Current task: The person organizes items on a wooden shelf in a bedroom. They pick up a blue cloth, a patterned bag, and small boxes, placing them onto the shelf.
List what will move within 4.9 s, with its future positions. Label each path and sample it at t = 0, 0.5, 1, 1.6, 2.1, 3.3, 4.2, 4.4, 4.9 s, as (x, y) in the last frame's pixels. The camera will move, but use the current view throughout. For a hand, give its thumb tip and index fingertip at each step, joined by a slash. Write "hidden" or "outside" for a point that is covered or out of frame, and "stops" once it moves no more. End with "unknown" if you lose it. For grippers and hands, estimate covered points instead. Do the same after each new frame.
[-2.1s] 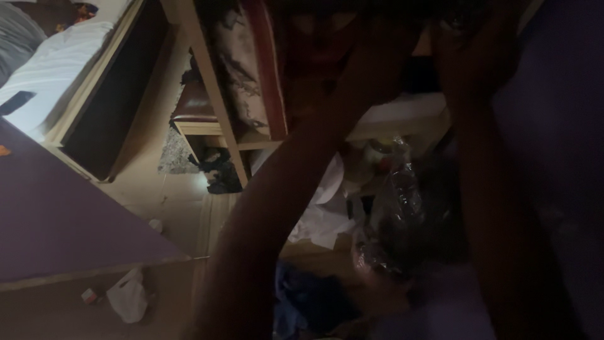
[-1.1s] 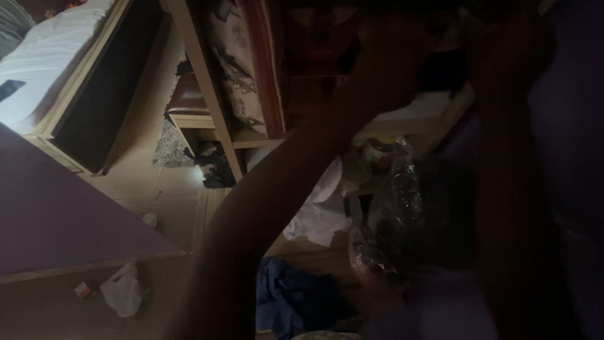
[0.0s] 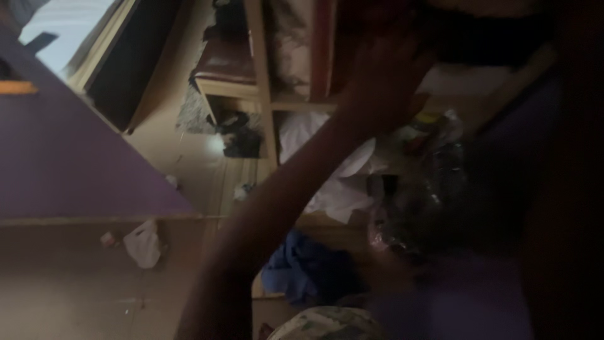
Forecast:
blue cloth: (307, 271) (307, 271) (288, 280) (252, 292) (221, 316) (233, 313) (221, 304) (211, 298) (151, 270)
blue and white cotton wool packet: hidden (241, 265) (241, 265) (241, 265) (241, 265) (250, 278) (198, 278) (178, 274) (171, 237)
left hand: (427, 93)/(439, 43) (308, 208)/(304, 204) (265, 297)/(261, 288) (226, 312)/(220, 315) (230, 324)/(225, 318) (251, 310)/(244, 308) (202, 280)/(198, 282) (170, 276)/(177, 272) (162, 243)/(172, 238)
right hand: outside (315, 214)/(311, 208) (286, 262)/(284, 243) (253, 277)/(252, 267) (238, 303)/(238, 304) (255, 289)/(261, 286) (216, 294)/(221, 290) (209, 281)/(209, 279) (162, 256)/(156, 242)

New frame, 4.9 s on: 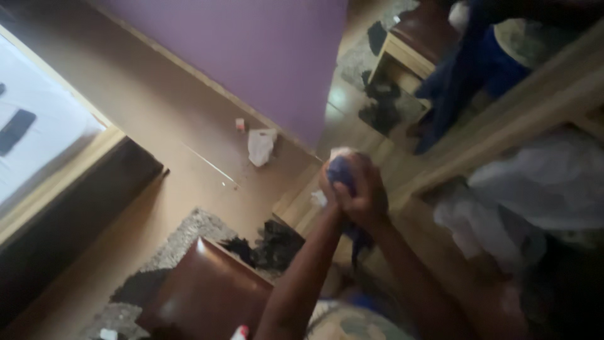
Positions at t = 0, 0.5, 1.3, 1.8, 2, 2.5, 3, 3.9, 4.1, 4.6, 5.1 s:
blue cloth: (347, 194) (329, 204) (368, 255) (376, 242) (355, 239) (368, 267) (412, 293) hidden hidden outside outside
blue and white cotton wool packet: (341, 158) (392, 183) (372, 183) (402, 182) (417, 173) (359, 170) (420, 197) outside outside hidden hidden
left hand: (336, 160)/(343, 160) (379, 175)/(387, 177) (363, 178)/(365, 187) (380, 177)/(372, 163) (416, 189)/(405, 178) (339, 153)/(358, 152) (420, 184)/(420, 190) outside outside (541, 227)/(536, 226) (555, 246)/(545, 225)
right hand: (346, 180)/(352, 162) (389, 165)/(385, 161) (388, 189)/(395, 189) (431, 183)/(423, 175) (427, 189)/(432, 185) (378, 226)/(386, 220) (432, 243)/(459, 231) outside outside unknown

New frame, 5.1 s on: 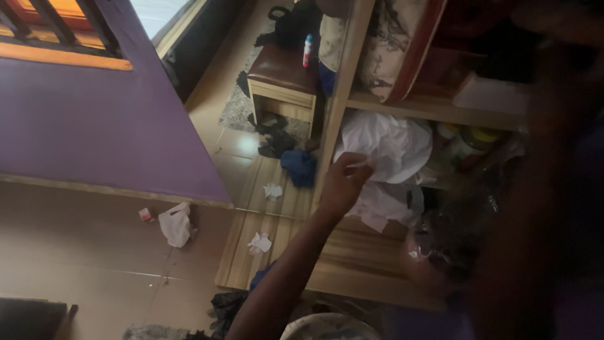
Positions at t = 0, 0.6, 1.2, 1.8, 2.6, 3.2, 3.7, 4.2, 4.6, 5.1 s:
left hand: (372, 168)/(365, 159) (359, 191)/(353, 173) (385, 209)/(384, 183) (535, 215)/(559, 178) outside (589, 49)/outside outside outside outside outside
right hand: (544, 19)/(573, 6) (362, 195)/(367, 183) (387, 211)/(395, 187) (537, 213)/(560, 180) outside outside outside outside outside outside

